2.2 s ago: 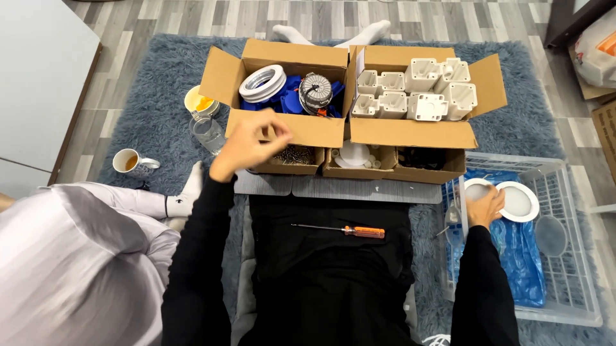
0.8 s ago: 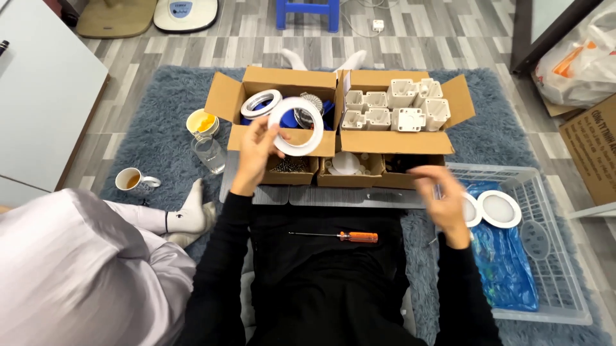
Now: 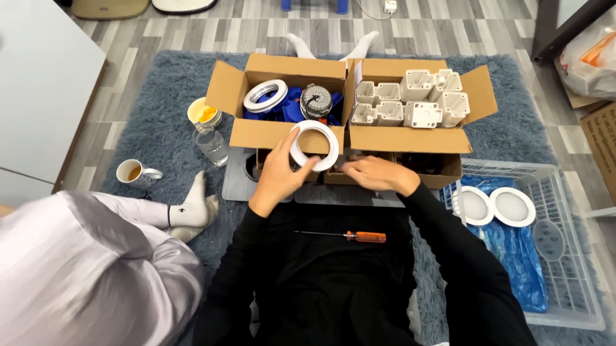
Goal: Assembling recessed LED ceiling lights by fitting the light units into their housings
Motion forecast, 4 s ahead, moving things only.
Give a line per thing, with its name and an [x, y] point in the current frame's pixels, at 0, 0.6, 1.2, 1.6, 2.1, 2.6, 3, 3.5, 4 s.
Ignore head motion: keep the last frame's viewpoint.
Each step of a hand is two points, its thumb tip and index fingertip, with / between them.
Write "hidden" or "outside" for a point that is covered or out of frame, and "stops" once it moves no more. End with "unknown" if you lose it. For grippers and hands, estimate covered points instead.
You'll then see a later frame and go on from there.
white ring housing: [314, 146] [320, 147] [330, 145] [345, 147] [345, 150] [347, 151] [347, 151] [348, 156] [349, 149]
white diffuser disc: [353, 161] [353, 161] [380, 150] [353, 141] [346, 149] [347, 152] [347, 151] [348, 157] hidden
grey finned LED unit with orange clips: [316, 99] [316, 99] [316, 99] [316, 99] [316, 99] [316, 99] [321, 99] [338, 121] [350, 144]
left hand: [321, 158]/[299, 125] [312, 171]/[299, 143] [312, 151]/[309, 143] [330, 167]/[326, 146] [339, 175]/[327, 150] [329, 125]/[321, 106] [328, 120]/[326, 84] [357, 142]/[342, 100] [365, 159]/[357, 125]
right hand: [344, 169]/[335, 172] [368, 160]/[359, 154] [395, 144]/[394, 126] [364, 133]/[366, 117] [355, 147]/[353, 134] [354, 147]/[354, 142] [359, 152]/[360, 143] [370, 142]/[370, 117] [361, 157]/[367, 136]

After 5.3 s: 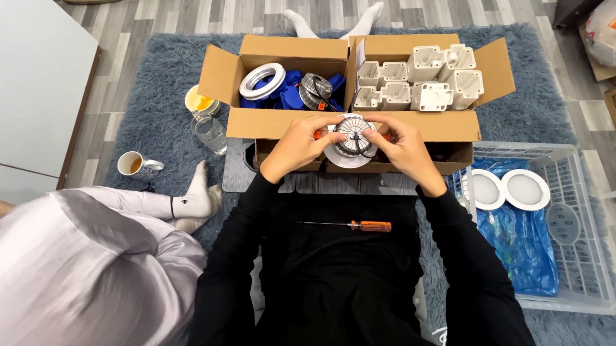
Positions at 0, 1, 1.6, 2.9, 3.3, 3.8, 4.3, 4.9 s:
white ring housing: [350, 144] [350, 141] [351, 145] [362, 146] [376, 177] [344, 194] [358, 206] [356, 201]
grey finned LED unit with orange clips: [352, 136] [351, 137] [352, 142] [361, 147] [363, 175] [334, 190] [349, 198] [347, 195]
left hand: [346, 133]/[346, 116] [342, 138]/[342, 123] [341, 143]/[340, 127] [365, 161]/[368, 126] [370, 192]/[380, 154] [339, 197]/[351, 173] [350, 206]/[362, 183] [349, 201]/[361, 175]
right hand: [367, 132]/[364, 116] [360, 136]/[362, 125] [361, 141]/[361, 129] [360, 142]/[372, 131] [348, 221]/[381, 138] [326, 223]/[363, 145] [338, 237]/[377, 165] [343, 222]/[371, 156]

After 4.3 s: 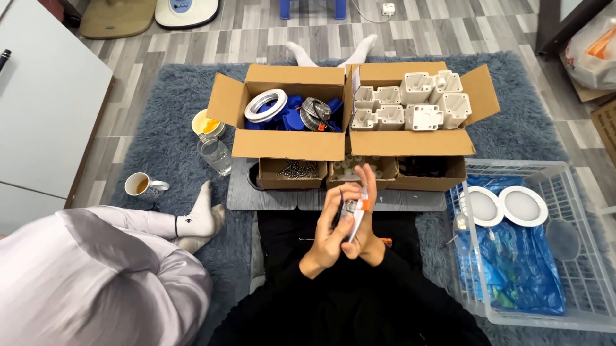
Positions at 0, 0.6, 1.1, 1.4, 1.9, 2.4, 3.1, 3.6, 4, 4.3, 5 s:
white ring housing: [357, 213] [354, 209] [363, 208] [354, 195] [456, 195] [541, 211] [522, 206] [517, 201] stops
white diffuser disc: hidden hidden hidden [356, 195] [456, 195] [541, 211] [521, 206] [516, 201] stops
grey finned LED unit with orange clips: [348, 210] [346, 207] [356, 205] [338, 189] hidden hidden hidden hidden hidden hidden hidden
white ring housing: [266, 105] [266, 105] [266, 105] [266, 105] [266, 105] [268, 102] [267, 101] [270, 141] [320, 214] [322, 214] [322, 208]
left hand: [350, 217]/[361, 195] [349, 212]/[359, 188] [357, 210]/[367, 184] [339, 194]/[351, 167] [360, 191]/[373, 175] [277, 107]/[276, 97] [265, 107]/[269, 96] [259, 146]/[245, 123] [306, 211]/[308, 197] [310, 212]/[311, 201] [324, 235]/[311, 199]
right hand: [339, 248]/[374, 178] [344, 233]/[368, 171] [347, 243]/[378, 177] [362, 222]/[368, 162] [477, 202]/[479, 190] [553, 216]/[557, 221] [527, 210]/[524, 214] [559, 202]/[566, 201] [418, 185]/[406, 180] [364, 181]/[360, 181] [338, 173]/[342, 178]

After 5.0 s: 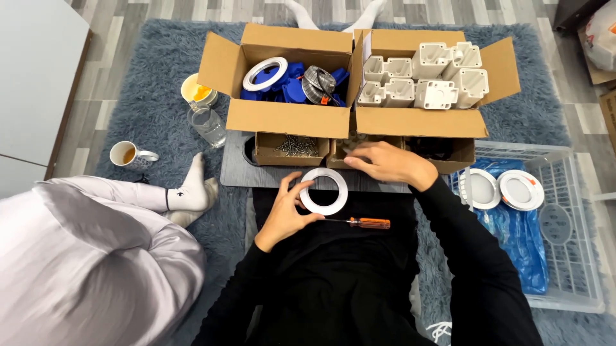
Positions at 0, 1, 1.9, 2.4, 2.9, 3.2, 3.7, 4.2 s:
white ring housing: [323, 191] [327, 193] [329, 192] [327, 192] [330, 199] [328, 190] [339, 126] [351, 132]
white diffuser disc: hidden [333, 191] [329, 193] [327, 193] [329, 199] [328, 189] [338, 125] [351, 132]
left hand: [324, 218]/[311, 181] [328, 221]/[318, 185] [327, 219]/[318, 182] [328, 217]/[322, 193] [336, 228]/[321, 200] [333, 224]/[312, 192] [347, 150]/[319, 131] [355, 164]/[340, 130]
right hand: [344, 156]/[346, 161] [341, 190]/[340, 175] [335, 190]/[336, 182] [334, 191]/[332, 187] [338, 195]/[337, 193] [361, 191]/[354, 185] [349, 204]/[341, 199] [347, 208]/[338, 209]

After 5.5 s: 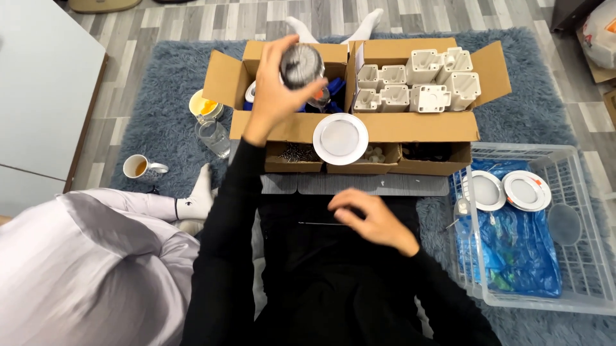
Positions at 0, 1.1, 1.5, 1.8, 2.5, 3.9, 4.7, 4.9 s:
white ring housing: [341, 138] [341, 138] [339, 141] [340, 141] [340, 142] [368, 169] [368, 194] [376, 204]
grey finned LED unit with orange clips: [301, 66] [345, 137] [340, 134] [340, 138] [340, 141] [352, 168] [354, 192] [361, 202]
left hand: [325, 83]/[298, 39] [331, 142]/[330, 120] [331, 133]/[331, 117] [330, 138]/[331, 125] [332, 148]/[342, 124] [360, 189]/[368, 145] [360, 207]/[366, 170] [367, 218]/[373, 180]
right hand: [338, 213]/[331, 209] [364, 138]/[366, 123] [352, 133]/[350, 118] [352, 136]/[348, 122] [352, 140]/[349, 128] [349, 217]/[374, 129] [348, 241]/[388, 154] [358, 252]/[395, 174]

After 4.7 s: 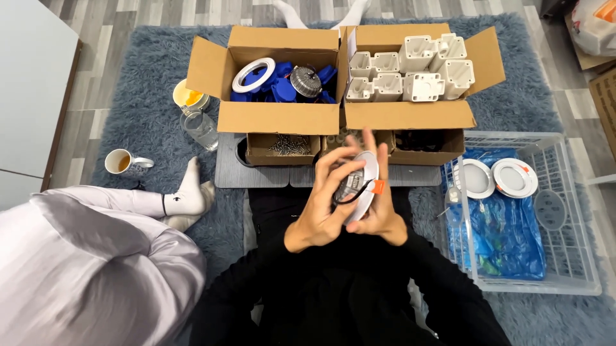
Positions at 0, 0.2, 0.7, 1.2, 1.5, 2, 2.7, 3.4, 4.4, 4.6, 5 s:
white ring housing: [364, 186] [372, 196] [378, 182] [472, 73] [471, 143] [473, 174] stops
white diffuser disc: hidden hidden hidden hidden [471, 141] [472, 174] stops
grey finned LED unit with orange clips: [350, 185] [358, 195] [367, 185] [459, 78] hidden hidden hidden hidden hidden hidden hidden
white ring housing: [253, 75] [253, 75] [253, 75] [253, 75] [223, 74] [260, 72] [305, 135] [318, 170] [311, 144] [327, 146] [333, 146]
white diffuser disc: hidden hidden hidden hidden hidden hidden hidden hidden [369, 126] [341, 143] [336, 152]
left hand: [357, 200]/[363, 161] [364, 211]/[370, 171] [374, 210]/[366, 161] [175, 91]/[159, 63] [241, 90]/[232, 71] [261, 82]/[265, 71] [278, 130]/[279, 117] [295, 170]/[298, 157] [294, 155]/[293, 137] [310, 157]/[309, 138] [318, 161]/[313, 139]
right hand: [344, 235]/[384, 145] [355, 246]/[392, 165] [380, 218]/[385, 146] [472, 78]/[494, 50] [455, 135]/[482, 124] [453, 172]/[477, 161] [407, 171]/[400, 156] [339, 160]/[335, 161] [384, 126]/[388, 104] [357, 140]/[356, 122] [346, 146]/[351, 124]

